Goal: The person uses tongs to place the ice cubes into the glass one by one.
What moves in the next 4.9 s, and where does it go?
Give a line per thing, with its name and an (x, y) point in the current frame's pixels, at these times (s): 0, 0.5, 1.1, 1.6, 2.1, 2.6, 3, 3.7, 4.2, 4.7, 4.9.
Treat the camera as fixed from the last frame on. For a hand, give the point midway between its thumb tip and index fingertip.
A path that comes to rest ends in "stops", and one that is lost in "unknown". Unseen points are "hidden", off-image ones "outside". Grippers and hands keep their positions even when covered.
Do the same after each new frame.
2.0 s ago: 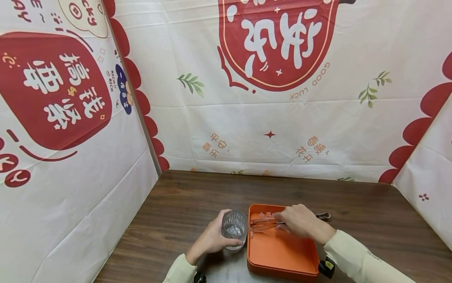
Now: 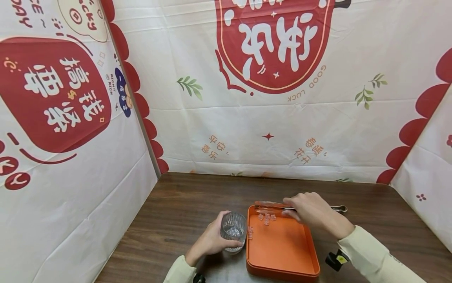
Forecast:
metal tongs: (300, 208) (298, 206) (285, 203) (279, 203) (276, 204) (275, 204) (276, 205) (291, 205) (293, 212) (290, 215) (289, 216)
clear ice cube: (257, 207) (253, 205) (241, 204) (235, 204) (233, 206) (231, 206) hidden hidden hidden hidden hidden
right hand: (295, 213) (291, 211) (279, 207) (274, 208) (272, 210) (270, 210) (270, 210) (282, 210) (286, 218) (285, 221) (284, 222)

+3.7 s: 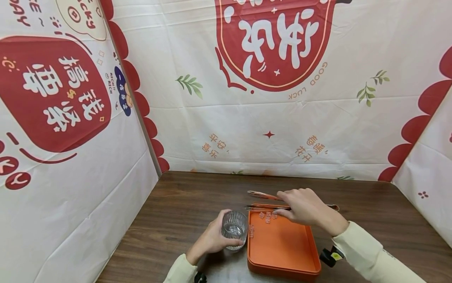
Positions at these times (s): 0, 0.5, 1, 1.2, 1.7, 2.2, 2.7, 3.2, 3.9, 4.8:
metal tongs: (292, 204) (294, 211) (291, 213) (290, 215) (288, 217) (286, 215) (289, 221) stops
right hand: (283, 209) (287, 216) (286, 219) (285, 221) (283, 223) (282, 223) (284, 227) stops

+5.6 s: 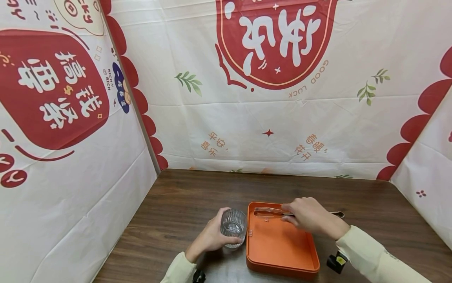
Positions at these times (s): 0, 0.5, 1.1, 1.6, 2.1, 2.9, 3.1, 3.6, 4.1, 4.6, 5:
metal tongs: (299, 213) (303, 209) (304, 206) (302, 203) (293, 203) (283, 203) (282, 203) (280, 205) (280, 207) (284, 208) (294, 208)
clear ice cube: (256, 212) (258, 206) (258, 202) (254, 200) (246, 201) (238, 203) (237, 203) (235, 206) (235, 209) hidden hidden
right hand: (292, 219) (296, 214) (298, 210) (296, 207) (288, 207) (278, 208) (278, 209) (275, 211) (275, 213) (279, 215) (284, 215)

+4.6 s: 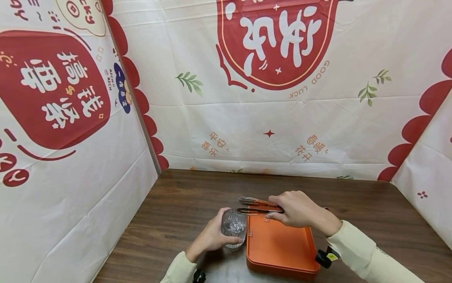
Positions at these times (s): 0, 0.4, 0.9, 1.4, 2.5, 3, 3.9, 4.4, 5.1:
metal tongs: (284, 208) (294, 209) (299, 212) (300, 222) (289, 232) stops
right hand: (279, 215) (285, 215) (289, 217) (291, 227) (283, 238) stops

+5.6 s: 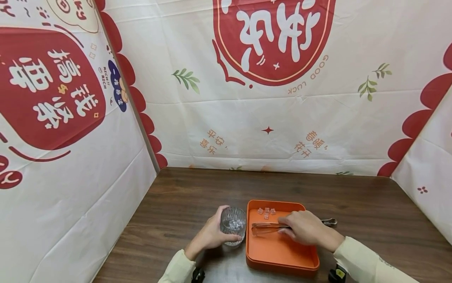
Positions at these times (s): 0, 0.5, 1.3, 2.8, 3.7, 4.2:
metal tongs: (294, 225) (302, 220) (308, 215) (305, 203) (284, 205) (280, 207)
clear ice cube: (254, 228) (259, 220) (260, 211) (255, 198) (237, 203) (234, 208)
right hand: (289, 231) (296, 226) (301, 220) (297, 207) (278, 209) (274, 212)

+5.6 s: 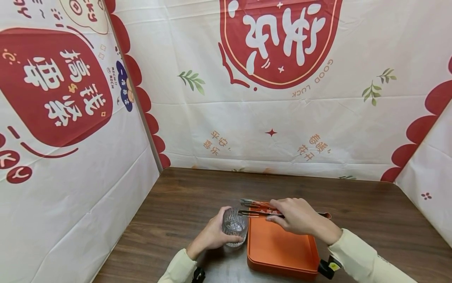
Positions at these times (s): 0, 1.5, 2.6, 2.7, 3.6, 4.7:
metal tongs: (285, 211) (305, 216) (305, 222) stops
right hand: (278, 218) (294, 219) (296, 227) stops

